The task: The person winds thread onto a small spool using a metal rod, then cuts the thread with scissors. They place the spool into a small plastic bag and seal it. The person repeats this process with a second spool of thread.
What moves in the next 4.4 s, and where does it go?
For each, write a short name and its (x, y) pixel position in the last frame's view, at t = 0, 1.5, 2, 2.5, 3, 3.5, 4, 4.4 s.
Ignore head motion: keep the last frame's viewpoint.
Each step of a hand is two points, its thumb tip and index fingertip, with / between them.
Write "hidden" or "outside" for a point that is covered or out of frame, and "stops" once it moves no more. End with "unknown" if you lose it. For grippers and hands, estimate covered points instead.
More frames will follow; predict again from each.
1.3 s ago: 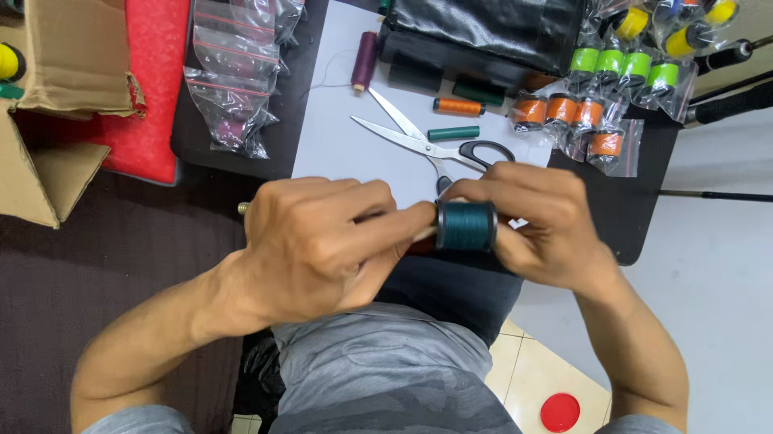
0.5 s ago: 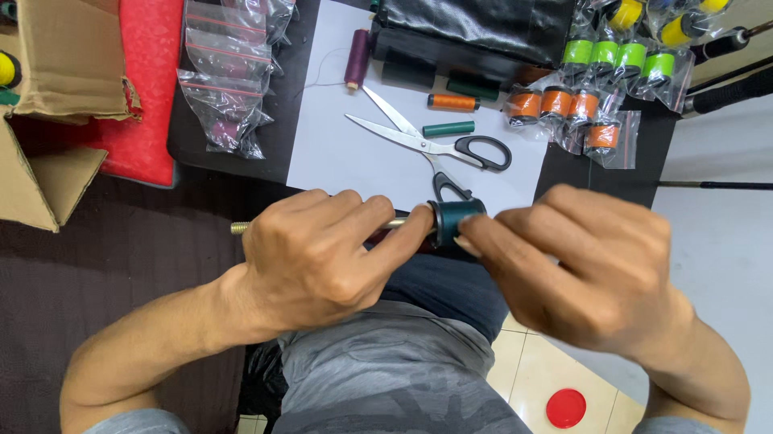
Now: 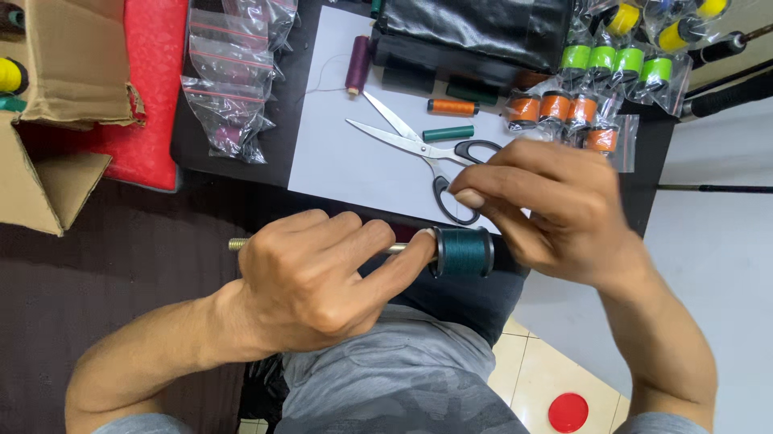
black spool of teal thread: (463, 252) (450, 242) (432, 190) (448, 242) (439, 232) (441, 244) (450, 262) (440, 230)
long brass-colored metal rod: (360, 247) (348, 239) (343, 204) (352, 245) (338, 237) (342, 245) (348, 253) (339, 232)
left hand: (386, 243)/(425, 239) (391, 226)/(411, 224) (389, 190)/(395, 191) (400, 239)/(415, 232) (368, 235)/(404, 224) (392, 234)/(408, 231) (394, 250)/(413, 249) (369, 231)/(404, 223)
right hand: (467, 188)/(459, 190) (453, 199)/(444, 195) (445, 236)/(454, 239) (465, 214)/(478, 222) (467, 225)/(467, 241) (476, 247)/(484, 240) (477, 199)/(468, 207) (452, 242)/(466, 259)

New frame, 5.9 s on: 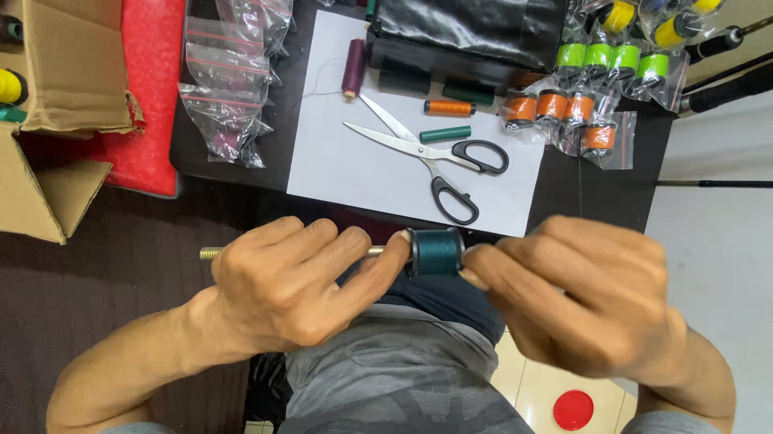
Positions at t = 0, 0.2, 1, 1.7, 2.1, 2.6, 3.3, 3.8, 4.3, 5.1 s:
black spool of teal thread: (435, 252) (438, 263) (427, 221) (438, 259) (427, 235) (440, 266) (438, 257) (445, 274) (439, 215) (412, 199)
long brass-colored metal rod: (336, 252) (337, 259) (332, 229) (334, 260) (328, 243) (332, 270) (335, 264) (339, 275) (351, 227) (405, 205)
left hand: (376, 239)/(399, 238) (380, 252)/(402, 247) (361, 221)/(392, 211) (376, 253)/(400, 244) (365, 227)/(391, 228) (376, 263)/(402, 251) (385, 260)/(403, 243) (384, 271)/(410, 255) (376, 210)/(401, 209) (398, 209)/(413, 158)
right hand: (474, 267)/(481, 255) (474, 236)/(471, 234) (410, 261)/(419, 261) (432, 205)/(423, 206) (434, 281)/(435, 278) (430, 202)/(419, 206) (446, 272)/(454, 263) (440, 227)/(436, 229) (474, 227)/(423, 191) (410, 213)/(421, 202)

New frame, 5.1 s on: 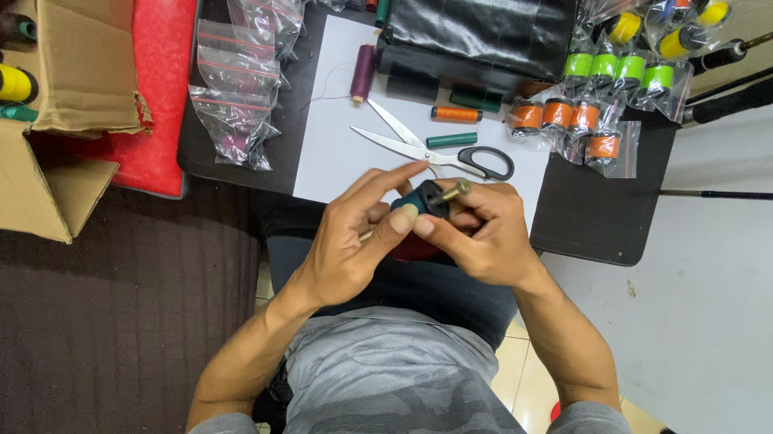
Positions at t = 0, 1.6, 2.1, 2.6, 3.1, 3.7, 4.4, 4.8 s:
black spool of teal thread: (420, 204) (367, 179) (396, 227) (350, 243) (351, 239) (363, 221) (323, 212) (319, 200)
long brass-colored metal rod: (413, 210) (368, 204) (420, 214) (560, 166) (455, 122) (448, 117) stops
black-handled scissors: (426, 156) (426, 156) (426, 156) (426, 156) (426, 156) (430, 155) (454, 192) (462, 224)
left hand: (407, 214)/(422, 164) (351, 172)/(390, 167) (398, 239)/(405, 209) (351, 257)/(362, 224) (335, 246)/(367, 220) (343, 219)/(384, 205) (305, 218)/(340, 190) (300, 206)/(337, 179)
right hand: (418, 218)/(428, 207) (507, 357)/(501, 385) (425, 199)/(422, 205) (653, 165)/(627, 173) (506, 139)/(502, 132) (463, 199)/(472, 162) (483, 240)/(488, 193) (493, 279)/(472, 233)

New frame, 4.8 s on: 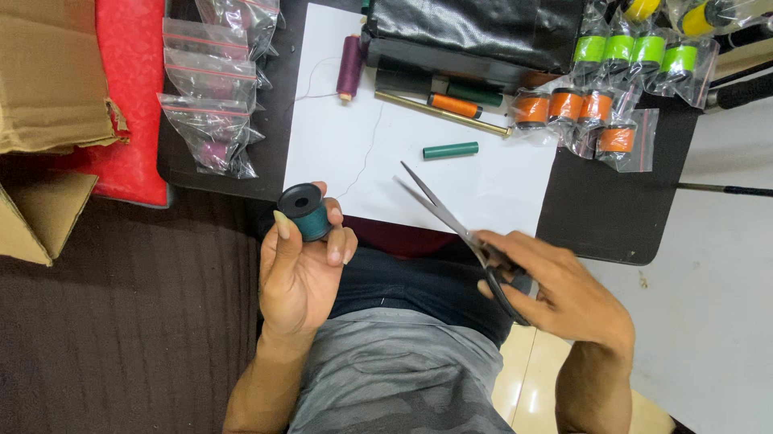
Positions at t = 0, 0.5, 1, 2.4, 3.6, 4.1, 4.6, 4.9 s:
black spool of teal thread: (306, 212) (304, 229) (303, 237) (412, 228) (524, 186) (538, 175) (530, 174) (530, 174)
black-handled scissors: (460, 230) (413, 268) (404, 273) (423, 161) stops
left hand: (284, 221)/(324, 188) (295, 246)/(315, 203) (287, 252)/(318, 208) (411, 239)/(419, 199) (415, 204)/(395, 151) (394, 180)/(383, 155) (389, 178)/(381, 155) (386, 177)/(381, 157)
right hand: (494, 287)/(472, 238) (466, 326)/(416, 293) (449, 329)/(409, 293) (417, 238)/(413, 216) (504, 192)/(532, 171) (525, 179)/(540, 154) (509, 179)/(556, 143) (594, 191)/(588, 153)

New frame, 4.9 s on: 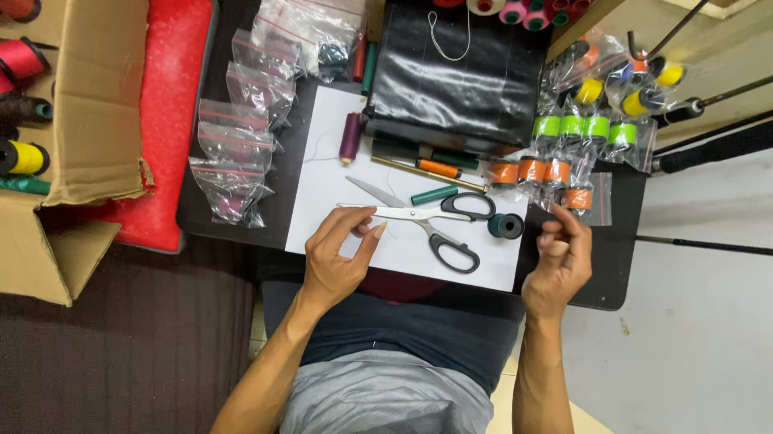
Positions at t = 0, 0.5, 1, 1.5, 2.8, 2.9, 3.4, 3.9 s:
left hand: (380, 227)/(376, 209) (349, 220)/(367, 215) (366, 243)/(372, 256) (343, 236)/(355, 236) (289, 3)/outside (293, 21)/(288, 11) (289, 6)/outside outside
right hand: (560, 241)/(555, 209) (567, 231)/(547, 240) (556, 235)/(555, 249) (561, 232)/(557, 225) (557, 229)/(545, 233) stops

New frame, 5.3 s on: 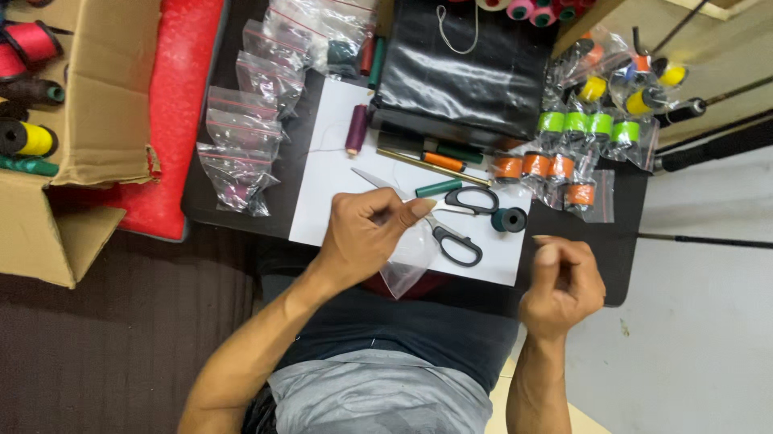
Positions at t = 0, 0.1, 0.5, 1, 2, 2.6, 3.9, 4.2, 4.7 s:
black spool of teal thread: (508, 219) (508, 219) (508, 219) (508, 219) (508, 219) (508, 219) (510, 220) (496, 194) (474, 193)
small clear zip bag: (408, 256) (422, 266) (430, 280) (441, 270) (419, 262) (437, 261) (464, 190) (460, 190) (458, 187)
left hand: (428, 204)/(406, 228) (441, 215)/(420, 239) (465, 266)/(448, 253) (420, 287)/(475, 229) (430, 306)/(439, 248) (425, 260)/(447, 243) (485, 184)/(474, 162) (485, 187)/(475, 158) (483, 191)/(469, 157)
right hand: (548, 243)/(540, 242) (511, 269)/(513, 252) (444, 273)/(449, 253) (464, 269)/(459, 270) (432, 300)/(413, 276) (428, 304)/(410, 263) (505, 228)/(533, 190) (477, 203)/(519, 188) (460, 203)/(499, 187)

